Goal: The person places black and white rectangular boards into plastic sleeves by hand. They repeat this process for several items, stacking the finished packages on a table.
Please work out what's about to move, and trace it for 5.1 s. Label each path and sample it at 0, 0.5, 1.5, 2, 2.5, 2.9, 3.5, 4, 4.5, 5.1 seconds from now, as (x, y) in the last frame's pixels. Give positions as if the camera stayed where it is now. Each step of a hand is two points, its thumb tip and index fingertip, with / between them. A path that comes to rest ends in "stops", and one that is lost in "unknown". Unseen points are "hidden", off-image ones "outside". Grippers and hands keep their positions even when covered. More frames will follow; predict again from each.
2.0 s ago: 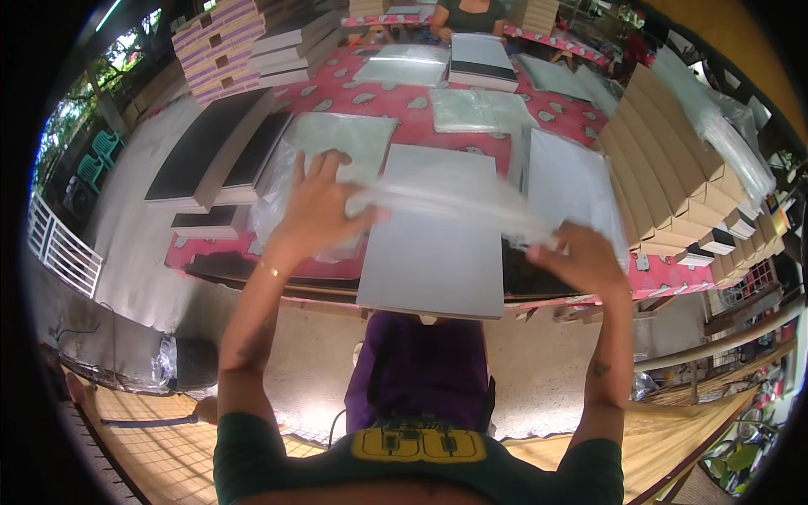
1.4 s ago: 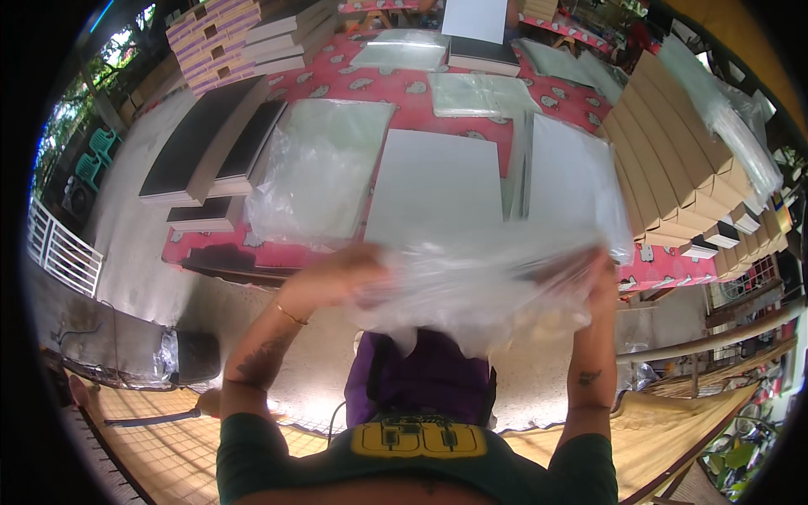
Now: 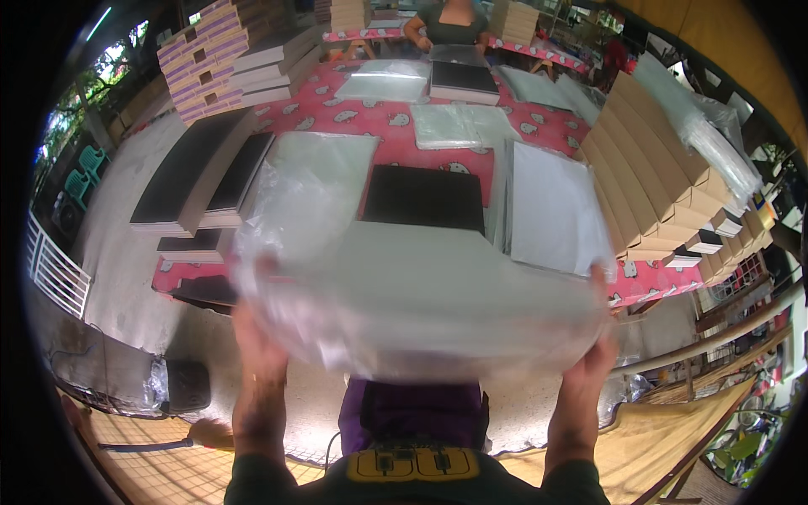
black and white board: (419, 288) (421, 116) (561, 199) (553, 212) stops
clear plastic sleeve: (423, 322) (420, 112) (562, 200) (550, 212) stops
clear plastic sleeve: (307, 199) (307, 199) (307, 199) (307, 199) (301, 216) (412, 241) (421, 257) (418, 257) (440, 275) (446, 306)
left hand: (262, 286)/(272, 260) (329, 187)/(334, 181) (510, 229)/(512, 229) (490, 245)/(488, 244) (354, 207)/(353, 198) (393, 253)/(384, 216) (467, 261)/(464, 261) (446, 267)/(443, 265) (400, 277)/(399, 269) (445, 254)/(477, 204)
right hand: (605, 324)/(585, 259) (501, 195)/(495, 189) (614, 254)/(620, 248) (546, 239)/(556, 241) (390, 260)/(391, 238) (487, 199)/(473, 202) (485, 258)/(483, 248) (498, 267)/(504, 255) (521, 265)/(513, 262) (495, 275)/(492, 249)

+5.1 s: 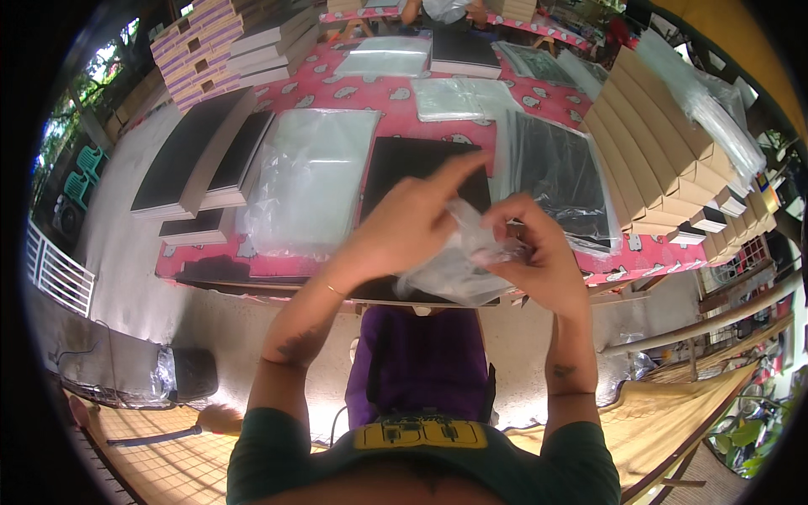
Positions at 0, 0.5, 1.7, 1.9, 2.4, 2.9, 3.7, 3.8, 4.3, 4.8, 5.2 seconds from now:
black and white board: (423, 208) (423, 208) (423, 208) (423, 208) (422, 233) (420, 122) (504, 108) (527, 108) (574, 159) (573, 181) (558, 175)
clear plastic sleeve: (457, 259) (463, 216) (458, 295) (415, 311) (425, 319) (418, 91) (513, 116) (537, 115) (578, 163) (575, 185) (559, 178)
left hand: (451, 219)/(482, 168) (362, 215)/(354, 197) (366, 307)/(369, 300) (338, 318)/(352, 297) (347, 315)/(346, 291) (298, 141)/(307, 123) (437, 162)/(441, 159) (457, 160)/(460, 159) (506, 187)/(509, 191) (522, 218)/(517, 216) (512, 223)/(507, 219)
right hand: (502, 240)/(498, 214) (536, 225)/(531, 222) (579, 298)/(549, 299) (517, 325)/(501, 295) (514, 319)/(521, 294) (545, 142)/(535, 132) (585, 192)/(575, 183) (594, 191)/(588, 183) (619, 215)/(619, 216) (607, 239)/(614, 240) (592, 237)/(602, 243)

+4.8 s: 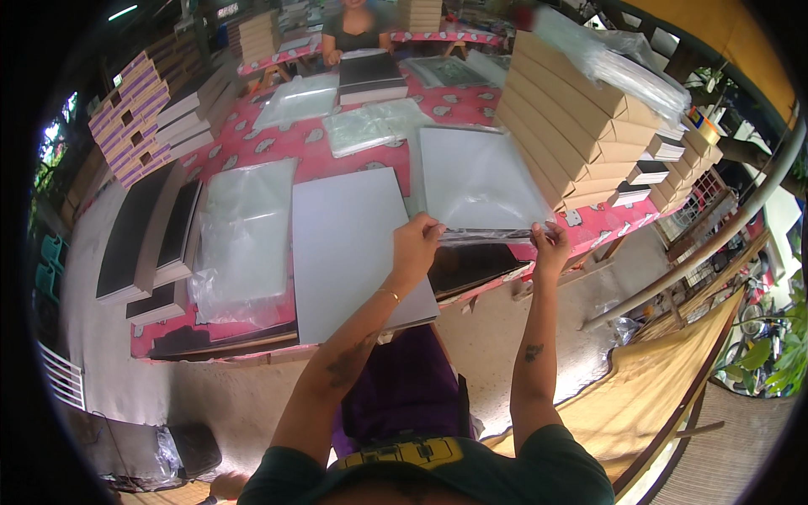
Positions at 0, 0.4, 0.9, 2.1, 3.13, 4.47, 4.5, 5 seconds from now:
black and white board: (477, 179) (461, 178) (423, 185) stops
clear plastic sleeve: (480, 183) (463, 180) (425, 187) stops
black and white board: (353, 250) (353, 250) (353, 250) (353, 250) (353, 250) (355, 257) (355, 256) (341, 301)
clear plastic sleeve: (244, 240) (244, 240) (229, 248) (347, 273) (363, 282) (369, 351) (370, 349) (322, 349)
left hand: (441, 228)/(436, 227) (434, 235)/(428, 232) (220, 281)/(207, 272) (374, 254)/(372, 246) (305, 303)/(304, 301) (303, 362)/(294, 334) (304, 361)/(295, 333) (220, 351)/(226, 317)
right hand: (536, 224)/(545, 222) (522, 226)/(534, 229) (492, 241)/(493, 228) (413, 244)/(405, 239) (442, 255)/(426, 245) (442, 326)/(443, 304) (442, 324)/(443, 302) (502, 285)/(479, 244)

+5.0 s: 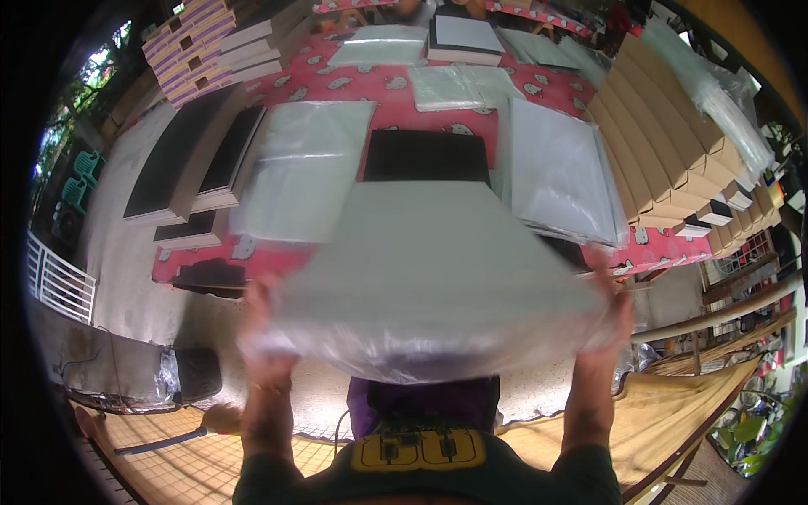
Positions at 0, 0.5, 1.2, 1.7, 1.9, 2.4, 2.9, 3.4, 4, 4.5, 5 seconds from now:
black and white board: (427, 271) (430, 97) (572, 107) (573, 167) (581, 168) (561, 166) stops
clear plastic sleeve: (427, 338) (430, 89) (584, 108) (583, 168) (587, 171) (561, 169) stops
clear plastic sleeve: (303, 172) (303, 172) (303, 172) (303, 172) (303, 172) (311, 170) (331, 201) (429, 237) (389, 259) (414, 259) (540, 241)
clear plastic sleeve: hidden hidden hidden hidden hidden hidden (283, 203) (245, 163) (290, 173) (290, 173) hidden
clear plastic sleeve: hidden hidden hidden hidden hidden hidden hidden (395, 235) (360, 255) (372, 259) (290, 162)
left hand: (269, 304)/(283, 264) (341, 182)/(345, 176) (509, 140)/(502, 141) (515, 196)/(506, 180) (509, 199)/(508, 183) (288, 209)/(289, 207) (377, 198)/(373, 185) (159, 169)/(168, 164) (439, 264)/(442, 243) (426, 237)/(423, 231) (274, 194)/(269, 177)
right hand: (602, 297)/(584, 246) (502, 182)/(496, 179) (618, 174)/(621, 170) (561, 207)/(588, 189) (532, 219)/(554, 193) (532, 229)/(553, 196) (399, 207)/(387, 205) (558, 197)/(532, 189) (479, 234)/(458, 224) (502, 234)/(480, 221) (573, 246)/(559, 229)

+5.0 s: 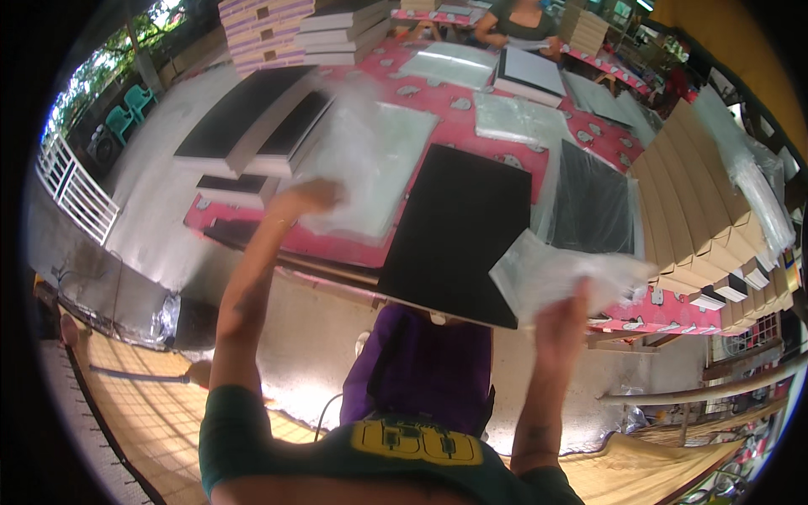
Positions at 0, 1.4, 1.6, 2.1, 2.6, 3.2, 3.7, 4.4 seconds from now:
black and white board: (461, 230) (461, 230) (461, 230) (461, 230) (461, 230) (461, 230) (471, 238) (495, 122)
clear plastic sleeve: (562, 278) (484, 267) (463, 272) (478, 262) (467, 290) (432, 350) (442, 331) (499, 100)
clear plastic sleeve: (347, 151) (368, 165) stops
left hand: (326, 176)/(324, 160) (431, 238)/(435, 238) (405, 259)/(414, 256) (399, 251)/(404, 240) (393, 244)/(411, 251) (350, 312)/(356, 314) (366, 307)/(377, 285) (385, 129)/(393, 127)
right hand: (591, 287)/(582, 269) (519, 267)/(514, 247) (511, 286)/(505, 275) (587, 265)/(566, 270) (554, 308)/(545, 317) (518, 372)/(511, 362) (513, 344)/(525, 321) (569, 181)/(564, 177)

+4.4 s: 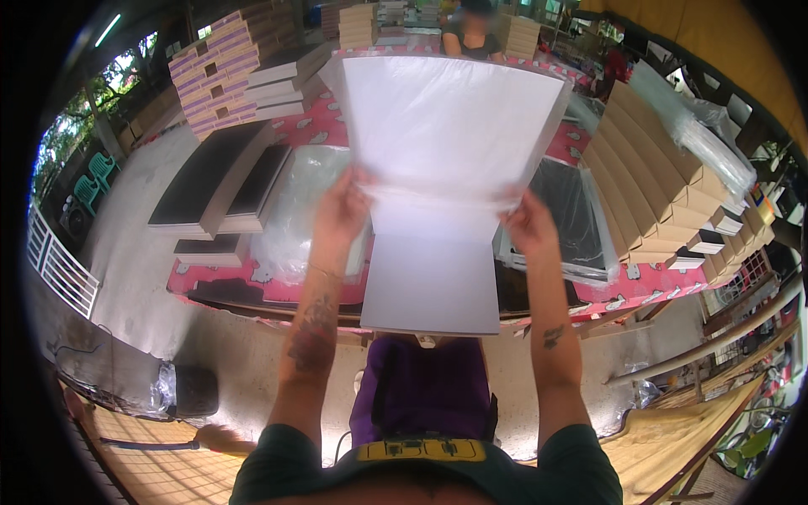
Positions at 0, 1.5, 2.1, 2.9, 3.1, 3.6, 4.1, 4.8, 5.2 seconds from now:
black and white board: (444, 149) (551, 212) stops
clear plastic sleeve: (444, 129) (550, 214) stops
clear plastic sleeve: hidden hidden (369, 241) (422, 285) (446, 295) (568, 308) (481, 292) (432, 302) (500, 294)
clear plastic sleeve: (297, 215) (297, 215) (344, 240) (373, 278) (367, 276) (302, 120) (322, 215) stops
left hand: (348, 174)/(355, 170) (302, 247)/(299, 222) (343, 217)/(336, 219) (429, 273)/(418, 256) (416, 278)/(408, 258) (268, 130)/(271, 126) (431, 276)/(432, 272) (409, 301)/(428, 289) (408, 307)/(408, 297)
right hand: (524, 188)/(519, 186) (612, 249)/(614, 250) (439, 216)/(435, 219) (470, 247)/(462, 243) (505, 266)/(517, 248) (621, 314)/(618, 306) (454, 286)/(469, 252) (456, 314)/(456, 310) (564, 268)/(535, 262)

